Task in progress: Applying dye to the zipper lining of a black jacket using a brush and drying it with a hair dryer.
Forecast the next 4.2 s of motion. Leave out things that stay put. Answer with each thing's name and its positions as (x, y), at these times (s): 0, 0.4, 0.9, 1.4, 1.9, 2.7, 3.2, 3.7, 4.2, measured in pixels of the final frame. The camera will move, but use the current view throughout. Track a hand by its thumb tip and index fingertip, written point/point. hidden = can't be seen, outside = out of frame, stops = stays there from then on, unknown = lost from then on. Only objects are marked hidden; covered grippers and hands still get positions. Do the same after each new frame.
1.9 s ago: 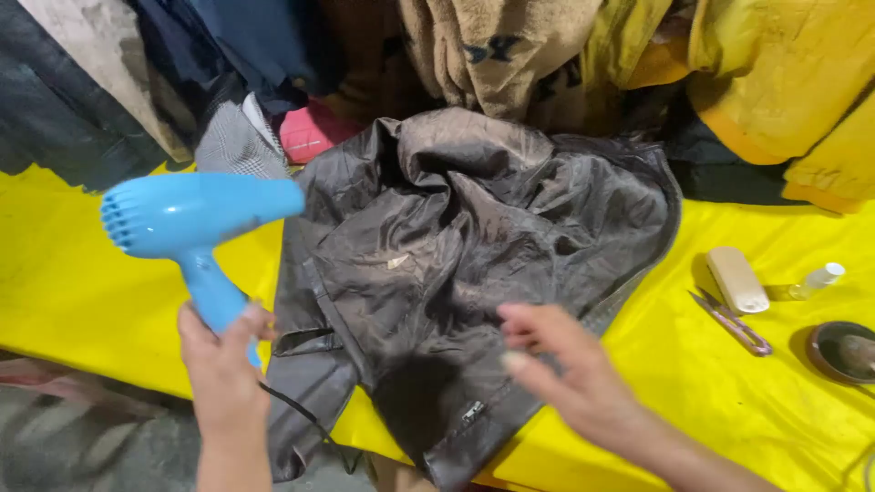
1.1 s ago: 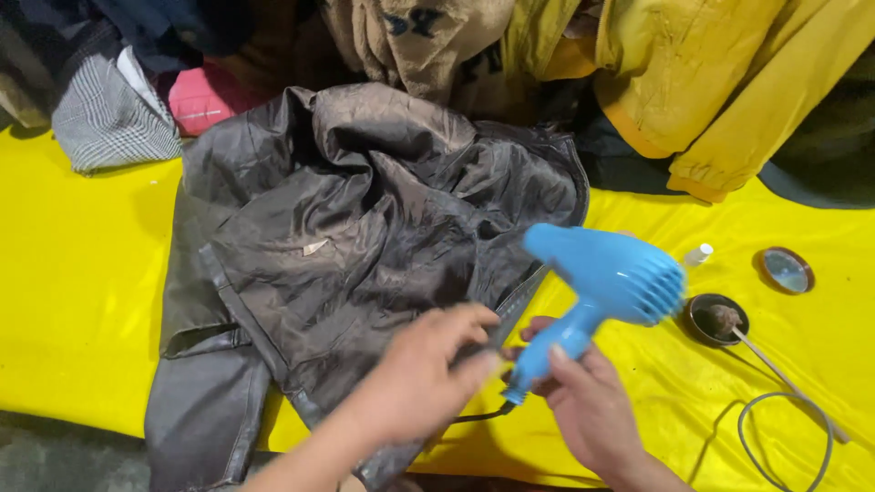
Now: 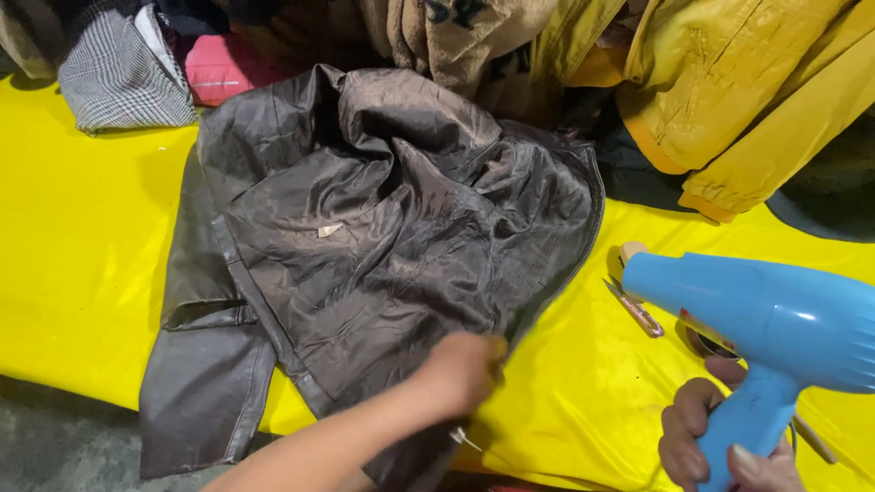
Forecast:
blue hair dryer: (772, 328) (627, 283) (635, 261) (567, 300) (489, 352) (609, 296) (606, 291) (494, 357) (499, 344)
black leather jacket: (383, 246) (378, 245) (375, 242) (371, 243) (364, 242) (378, 236) stops
left hand: (491, 367)/(502, 359) (445, 334)/(444, 338) (446, 330)/(443, 339) (423, 350)/(439, 337) (419, 347)/(437, 328) (420, 351)/(436, 329) (418, 351)/(437, 328) (417, 336)/(437, 318) (414, 334)/(434, 316)
right hand: (731, 449)/(709, 360) (623, 373)/(604, 332) (620, 336)/(610, 310) (575, 401)/(555, 360) (524, 456)/(499, 414) (600, 389)/(589, 348) (604, 388)/(587, 345) (534, 467)/(503, 421) (536, 453)/(506, 403)

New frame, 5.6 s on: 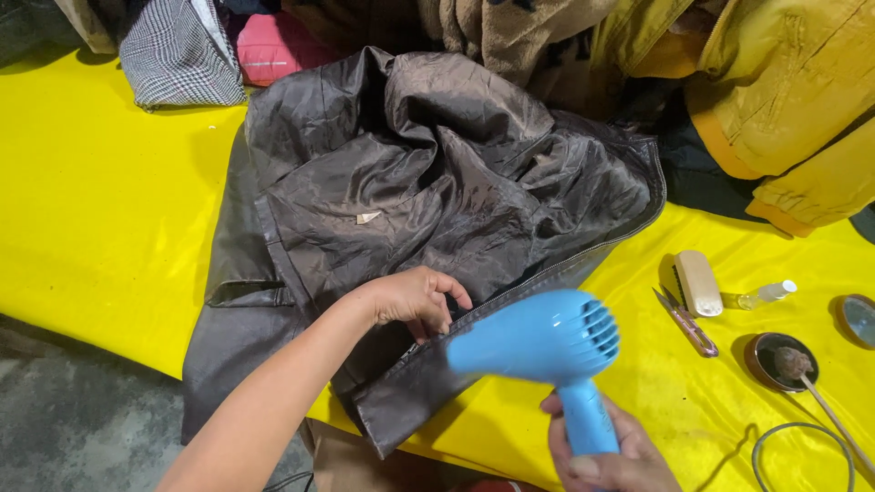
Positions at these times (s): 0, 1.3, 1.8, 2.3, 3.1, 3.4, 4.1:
blue hair dryer: (547, 344) (616, 317) (546, 346) (659, 291) (568, 323) (622, 294) (570, 283)
left hand: (443, 325)/(468, 310) (444, 335)/(459, 323) (441, 325)/(459, 311) (442, 327)/(458, 314) (442, 304)/(455, 294) (436, 317)/(453, 292) (471, 370)/(473, 338)
right hand: (578, 464)/(545, 407) (623, 432)/(596, 374) (575, 465)/(542, 408) (644, 397)/(630, 348) (605, 442)/(562, 391) (632, 411)/(606, 355) (553, 386)/(563, 366)

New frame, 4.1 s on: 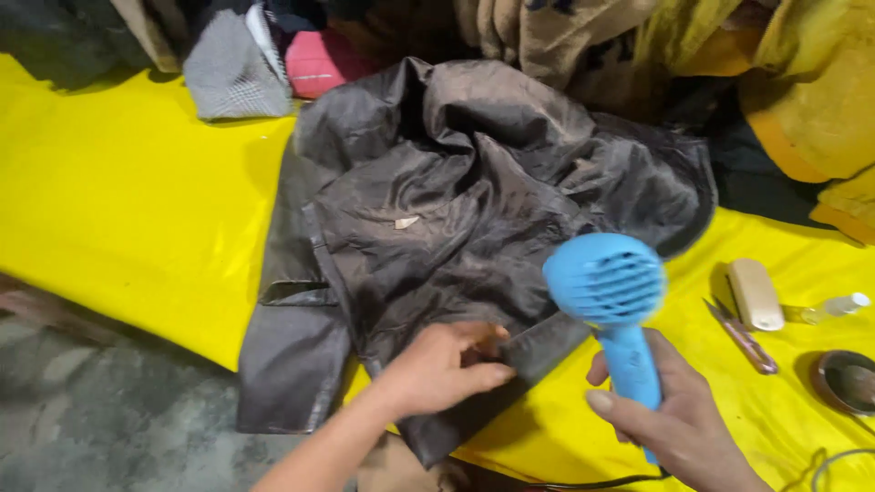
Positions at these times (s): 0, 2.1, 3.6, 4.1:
blue hair dryer: (608, 290) (243, 214) (314, 202) (314, 202)
black leather jacket: (462, 238) (428, 244) (436, 251) (428, 254)
left hand: (506, 374)/(508, 342) (217, 223)/(208, 222) (513, 427)/(514, 403) (579, 292)/(583, 251)
right hand: (590, 394)/(601, 374) (721, 352)/(736, 327) (709, 269)/(634, 242) (684, 214)/(681, 184)

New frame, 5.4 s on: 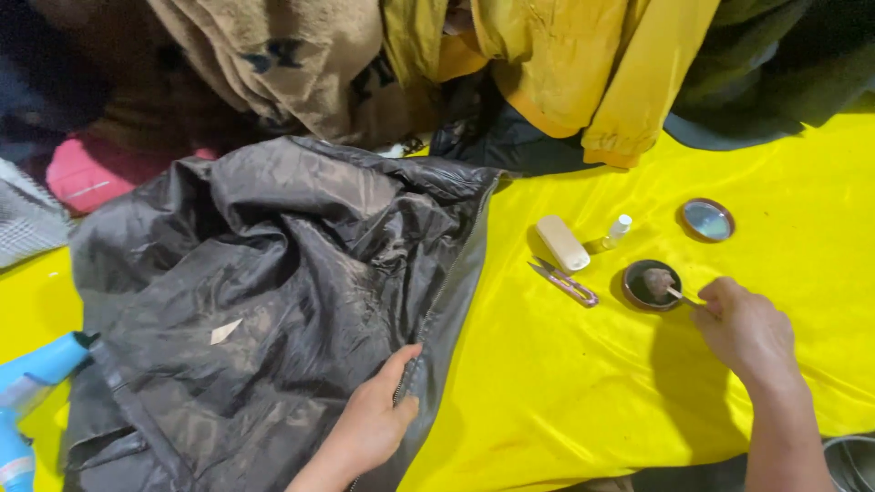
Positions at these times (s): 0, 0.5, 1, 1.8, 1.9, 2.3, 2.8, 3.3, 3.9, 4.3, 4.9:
wooden-handled dye brush: (711, 310) (719, 318) (703, 309) (491, 346) (506, 312) (488, 348) (540, 259) (539, 246) (535, 245) (543, 226) (530, 245)
left hand: (413, 396)/(422, 348) (414, 406)/(414, 368) (436, 285)/(463, 266) (417, 262)/(464, 260) (418, 261)/(464, 260) (420, 261)/(465, 261) (440, 271)/(472, 233) (459, 259)/(467, 215) (458, 264)/(466, 192) (457, 262)/(468, 199) (452, 268)/(461, 198)
right hand: (700, 314)/(705, 300) (683, 306)/(677, 305) (669, 299)/(666, 291) (495, 348)/(442, 353) (498, 312)/(460, 307) (477, 350)/(439, 348) (524, 264)/(507, 250) (513, 240)/(503, 233) (503, 241)/(491, 237) (519, 219)/(505, 211) (506, 251)/(490, 243)

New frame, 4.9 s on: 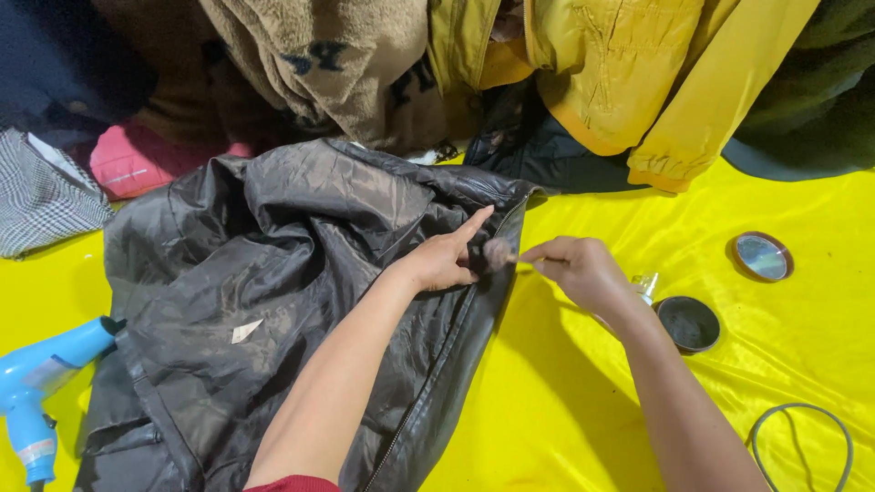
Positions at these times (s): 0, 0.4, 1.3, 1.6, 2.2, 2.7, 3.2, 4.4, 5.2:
wooden-handled dye brush: (563, 267) (524, 316) (552, 282) (585, 249) (563, 266) (557, 295) (529, 340) (558, 286) (528, 333)
left hand: (477, 283)/(493, 210) (474, 284)/(493, 214) (477, 288)/(504, 212) (482, 281)/(510, 202) (475, 277)/(501, 208) (473, 277)/(501, 211) (472, 279)/(499, 214) (468, 278)/(497, 213) (485, 265)/(496, 215)
right hand: (536, 270)/(519, 260) (504, 322)/(485, 321) (533, 293)/(518, 272) (571, 240)/(559, 222) (541, 264)/(525, 253) (522, 293)/(509, 285) (495, 348)/(476, 348) (531, 283)/(518, 276) (498, 334)/(478, 330)

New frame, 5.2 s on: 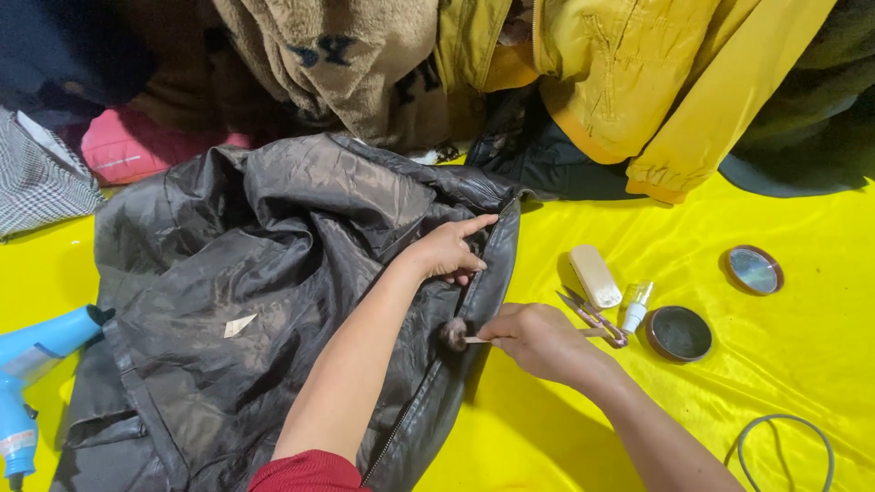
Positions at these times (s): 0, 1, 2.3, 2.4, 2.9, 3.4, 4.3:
wooden-handled dye brush: (524, 335) (576, 256) (541, 197) (547, 183) (513, 305) (475, 345) (454, 395)
left hand: (482, 266)/(495, 217) (492, 320)/(476, 291) (382, 359)/(373, 356) (384, 355)/(406, 363) (370, 357)/(382, 357) (367, 361)/(380, 363) (371, 360)/(385, 369)
right hand: (494, 335)/(474, 330) (539, 270)/(533, 245) (524, 204)/(512, 196) (513, 191)/(513, 169) (480, 299)/(458, 289) (450, 351)/(414, 345) (415, 410)/(391, 404)

